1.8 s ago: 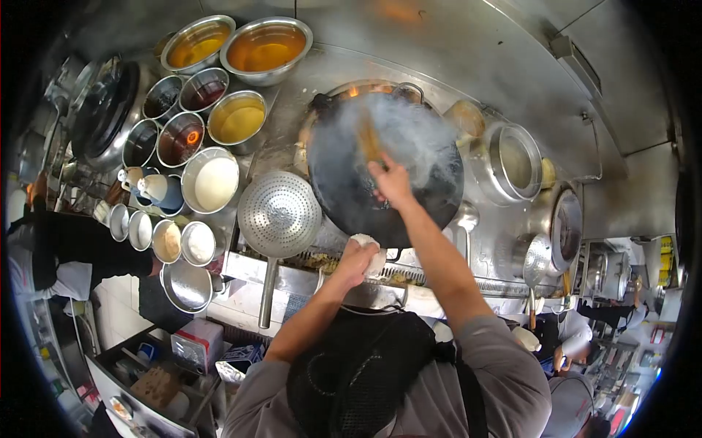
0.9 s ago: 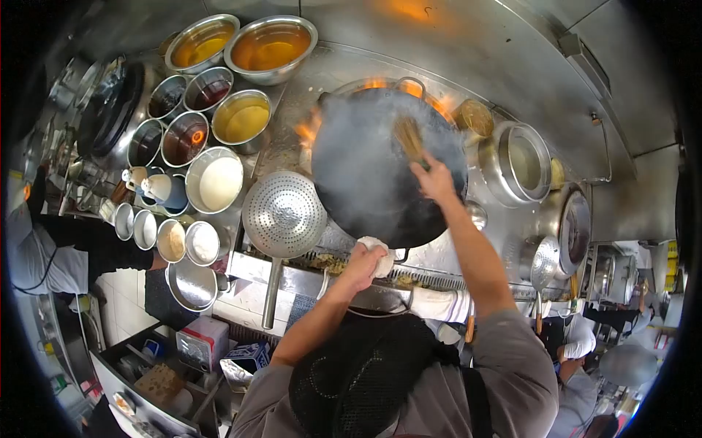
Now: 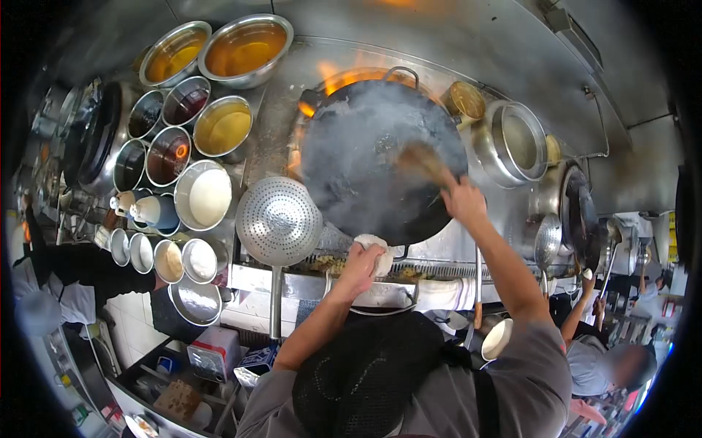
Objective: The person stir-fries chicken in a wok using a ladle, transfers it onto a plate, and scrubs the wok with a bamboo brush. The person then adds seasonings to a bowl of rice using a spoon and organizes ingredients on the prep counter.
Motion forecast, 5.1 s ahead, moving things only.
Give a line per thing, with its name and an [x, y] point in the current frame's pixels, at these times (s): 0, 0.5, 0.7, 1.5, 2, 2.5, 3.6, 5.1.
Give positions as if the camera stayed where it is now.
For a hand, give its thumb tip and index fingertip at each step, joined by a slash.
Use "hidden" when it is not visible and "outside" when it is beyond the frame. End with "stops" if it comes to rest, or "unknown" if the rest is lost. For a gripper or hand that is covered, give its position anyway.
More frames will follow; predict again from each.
black wok: [383, 161] [384, 160] [389, 162] [406, 185] [470, 188] [400, 163] [431, 184] [377, 153]
bamboo wok brush: [430, 168] [366, 216] [464, 190] [465, 252] [497, 245] [493, 180] [419, 267] [467, 125]
small white cloth: [376, 252] [372, 249] [372, 247] [399, 285] [417, 289] [377, 255] hidden [365, 241]
left hand: [380, 247]/[382, 241] [381, 242]/[379, 233] [380, 237]/[378, 231] [405, 274]/[390, 262] [421, 282]/[407, 266] [383, 246]/[369, 232] [382, 279]/[377, 274] [370, 236]/[365, 225]
right hand: [440, 193]/[443, 165] [392, 237]/[387, 208] [475, 213]/[481, 192] [489, 287]/[475, 265] [522, 265]/[503, 247] [495, 221]/[510, 199] [420, 291]/[438, 259] [475, 146]/[481, 122]

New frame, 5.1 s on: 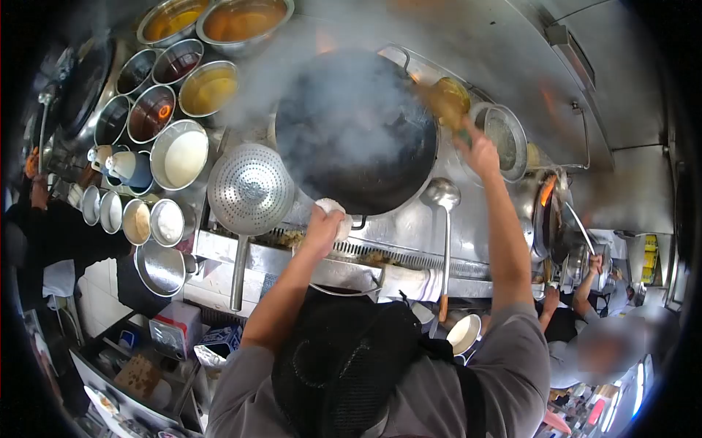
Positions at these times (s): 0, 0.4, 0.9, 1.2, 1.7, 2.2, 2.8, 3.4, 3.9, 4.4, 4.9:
bamboo wok brush: [450, 116] [337, 181] [446, 232] [410, 256] stops
small white cloth: [335, 217] [329, 218] [275, 262] [273, 253] [271, 261] stops
long steel ladle: [446, 241] [446, 241] [446, 241] [451, 236] [472, 213] [367, 91] [214, 61] [239, 47] [403, 163] [421, 248] [390, 180]
left hand: [341, 213]/[336, 201] [328, 201]/[327, 200] [283, 265]/[268, 244] [275, 256]/[249, 242] [277, 357]/[279, 358] [228, 305]/[224, 299] [210, 319]/[212, 320] [209, 323]/[209, 323] [255, 320]/[246, 312] [368, 243]/[364, 236] [188, 419]/[182, 426]
right hand: [455, 137]/[464, 115] [365, 203]/[355, 175] [430, 261]/[449, 246] [448, 252]/[465, 242] [466, 225]/[474, 212] [354, 186]/[376, 150] [211, 97]/[219, 93] [239, 77]/[245, 80] [424, 217]/[420, 195] [453, 285]/[450, 284] [398, 233]/[399, 208]

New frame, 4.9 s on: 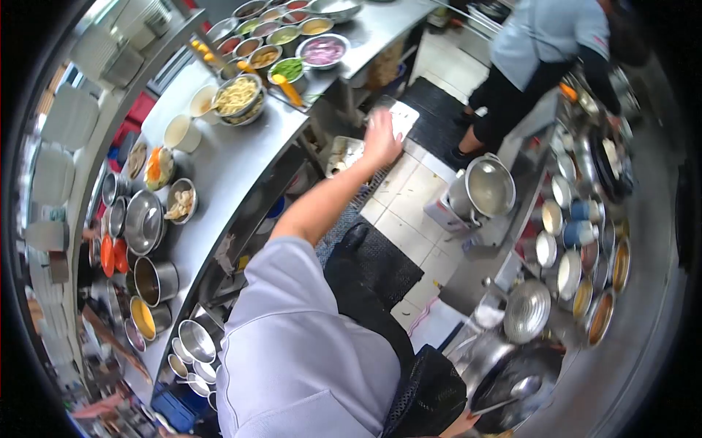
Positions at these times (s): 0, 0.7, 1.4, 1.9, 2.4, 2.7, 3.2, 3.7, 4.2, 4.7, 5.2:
long steel ladle: [502, 403] [504, 399] [506, 395] [486, 401] [491, 417] [465, 426] [475, 411] [463, 409] [478, 399] hidden hidden
handful of chopped red onion: hidden [324, 50] [315, 33] [438, 102] [514, 398] hidden hidden hidden hidden hidden hidden
left hand: [397, 128]/[394, 110] [333, 46]/[329, 43] [325, 26]/[322, 26] [447, 91]/[456, 91] [524, 391]/[535, 382] [507, 304]/[506, 302] [215, 189]/[217, 194] [227, 104]/[224, 107] [236, 108]/[235, 107] [237, 156]/[239, 160] [232, 204]/[232, 205]
right hand: [470, 406]/[483, 407] [497, 359]/[512, 358] [479, 402]/[492, 401] [445, 410]/[459, 416] [459, 425]/[469, 426] outside/[462, 437] [453, 412]/[468, 411] [440, 406]/[452, 407] [450, 407]/[460, 409] [461, 394]/[472, 397] [458, 289]/[469, 276]

